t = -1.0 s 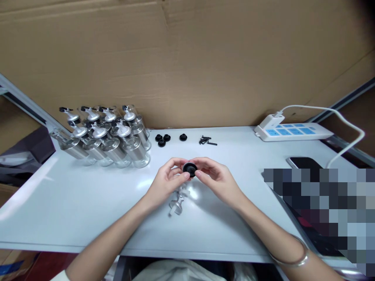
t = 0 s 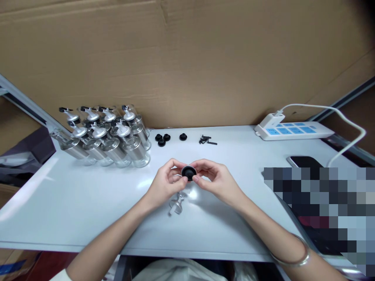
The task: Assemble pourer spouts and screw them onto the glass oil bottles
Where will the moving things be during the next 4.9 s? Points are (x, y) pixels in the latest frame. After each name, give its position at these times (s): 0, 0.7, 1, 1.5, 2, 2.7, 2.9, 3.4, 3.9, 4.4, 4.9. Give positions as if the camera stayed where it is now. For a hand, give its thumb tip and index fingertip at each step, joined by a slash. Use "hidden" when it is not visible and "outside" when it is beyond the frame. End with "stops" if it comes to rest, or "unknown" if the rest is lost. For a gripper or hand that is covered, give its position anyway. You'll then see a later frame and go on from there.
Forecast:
left hand: (193, 179)/(185, 171) (192, 186)/(183, 174) (191, 187)/(181, 176) (190, 180)/(185, 170) (190, 180)/(190, 171) (188, 178)/(190, 165) (188, 177)/(190, 167) (189, 177)/(193, 165) (188, 175)/(189, 165) (186, 173)/(189, 167) (185, 173)/(189, 169)
right hand: (191, 178)/(189, 172) (193, 182)/(187, 175) (193, 183)/(187, 177) (192, 180)/(192, 172) (192, 179)/(192, 173) (189, 184)/(192, 170) (189, 181)/(193, 169) (190, 178)/(194, 167) (191, 176)/(192, 164) (193, 176)/(188, 165) (191, 178)/(188, 169)

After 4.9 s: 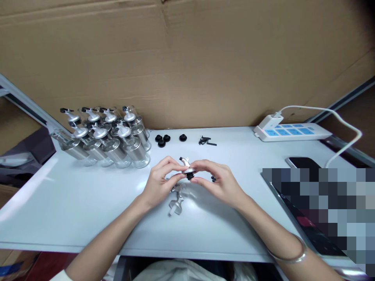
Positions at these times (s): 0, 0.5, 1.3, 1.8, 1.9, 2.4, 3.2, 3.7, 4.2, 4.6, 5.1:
silver pourer spout with black stopper: (188, 169) (188, 169) (193, 171) (195, 172) (195, 174) (197, 176) (195, 175) (194, 174) (194, 174) (190, 175) (184, 175)
small black spout lever: (212, 144) (212, 144) (212, 154) (212, 154) (211, 151) (199, 162) (197, 162) (195, 161) (201, 156) (199, 159) (192, 170)
left hand: (184, 174)/(189, 170) (190, 179)/(192, 168) (191, 182)/(196, 172) (192, 184)/(198, 173) (192, 184)/(199, 175) (191, 187)/(195, 160) (191, 186)/(192, 156) (189, 185)/(190, 155) (191, 185)/(198, 174) (192, 174)/(183, 177) (189, 171)/(189, 170)
right hand: (191, 178)/(188, 170) (195, 173)/(188, 165) (217, 156)/(213, 160) (217, 156)/(213, 158) (211, 153)/(211, 155) (200, 165)/(201, 164) (201, 168)/(197, 164) (200, 168)/(196, 162) (205, 160)/(205, 158) (202, 162)/(205, 161) (193, 173)/(197, 175)

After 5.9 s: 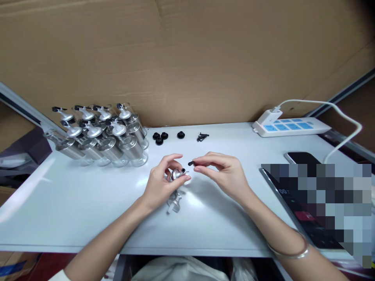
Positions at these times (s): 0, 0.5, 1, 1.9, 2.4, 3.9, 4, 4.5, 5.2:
silver pourer spout with black stopper: (178, 175) (179, 177) (181, 177) (183, 175) (182, 174) (184, 172) (184, 172) (185, 171) (197, 158)
small black spout lever: (192, 163) (187, 168) (188, 169) (184, 163) (183, 162) (186, 161) (186, 161) (188, 160) (200, 146)
left hand: (189, 176)/(181, 157) (189, 179)/(185, 165) (189, 177)/(187, 171) (185, 166)/(175, 164) (184, 164)/(176, 164) (182, 166)/(181, 164) (182, 167)/(181, 163) (180, 168)/(186, 162) (60, 138)/(38, 133)
right hand: (192, 167)/(191, 164) (190, 173)/(186, 167) (190, 173)/(184, 167) (194, 171)/(182, 163) (185, 185)/(181, 162) (183, 180)/(186, 176) (184, 180)/(187, 176) (184, 179)/(186, 175) (195, 163)/(197, 163)

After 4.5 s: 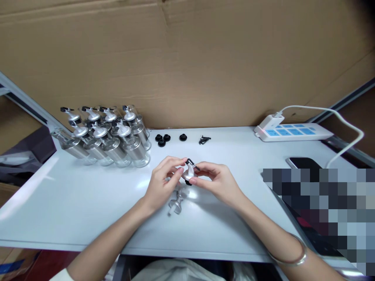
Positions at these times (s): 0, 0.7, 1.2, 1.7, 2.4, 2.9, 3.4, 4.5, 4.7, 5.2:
silver pourer spout with black stopper: (188, 173) (199, 161) (203, 158) (212, 152) (234, 145) (230, 150) (218, 153) (215, 158) (214, 159) (212, 160)
small black spout lever: (191, 162) (203, 149) (207, 145) (219, 142) (250, 135) (250, 137) (231, 139) (220, 148) (219, 149) (217, 151)
glass oil bottle with steel sleeve: (62, 140) (61, 140) (79, 143) (143, 156) (206, 173) (207, 177) (207, 179) stops
left hand: (183, 169)/(189, 164) (66, 137)/(46, 132) unknown
right hand: (187, 181)/(189, 177) (198, 165)/(199, 165) (200, 162)/(204, 162) (210, 156)/(213, 157) (234, 149)/(233, 147) (233, 158)/(225, 149) (224, 159)/(215, 149) (216, 165)/(211, 152) stops

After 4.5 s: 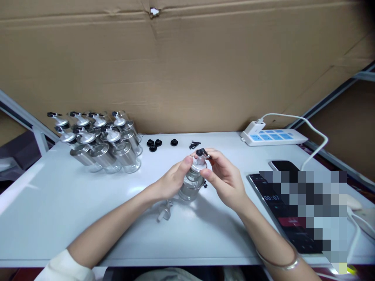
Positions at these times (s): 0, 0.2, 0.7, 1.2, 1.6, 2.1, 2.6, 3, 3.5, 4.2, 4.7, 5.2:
silver pourer spout with black stopper: (199, 162) (199, 163) (198, 165) (198, 170) (199, 171) (199, 176) (199, 177) (204, 176) (156, 161) (7, 143) (41, 137) (42, 137)
small black spout lever: (204, 153) (203, 154) (202, 156) (203, 161) (204, 164) (204, 167) (204, 168) (209, 167) (154, 144) outside (33, 131) (35, 131)
glass oil bottle with steel sleeve: (192, 183) (191, 184) (191, 185) (194, 190) (194, 191) (197, 192) (196, 193) (201, 190) (168, 177) (42, 157) (64, 155) (64, 155)
left hand: (193, 152)/(211, 164) (192, 153)/(209, 167) (190, 156)/(206, 172) (192, 159)/(203, 183) (192, 160)/(201, 186) (197, 164)/(203, 188) (197, 164)/(204, 187) (197, 169)/(210, 173) (139, 180)/(170, 150) outside/(17, 144) (16, 131)/(44, 141) unknown
right hand: (200, 170)/(196, 158) (200, 170)/(196, 159) (200, 172)/(195, 158) (204, 167)/(183, 160) (200, 174)/(184, 168) (199, 174)/(186, 172) (202, 169)/(182, 167) (213, 167)/(194, 158) (227, 171)/(211, 155) (202, 167)/(191, 160) (147, 136)/(142, 134) (127, 119)/(119, 117)

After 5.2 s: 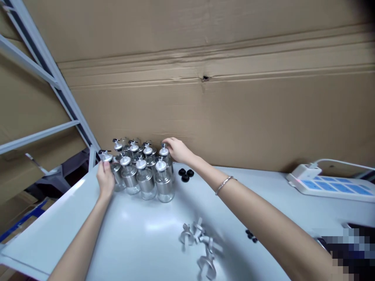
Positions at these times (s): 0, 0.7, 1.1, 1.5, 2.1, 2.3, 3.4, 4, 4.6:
glass oil bottle with steel sleeve: (169, 154) (172, 134) (176, 143) (155, 179) (156, 184) (154, 186) stops
glass oil bottle with steel sleeve: hidden hidden hidden hidden hidden hidden (138, 114) (124, 180) (136, 190)
steel-sleeved glass bottle with spout: (164, 183) (162, 176) (164, 166) (162, 161) stops
right hand: (168, 147)/(162, 145) (182, 119)/(184, 119) (196, 121)/(200, 116) (164, 164)/(167, 163) (159, 172)/(161, 170) (154, 158)/(155, 155) (144, 94)/(143, 95) (129, 154)/(131, 156) (136, 172)/(136, 174)

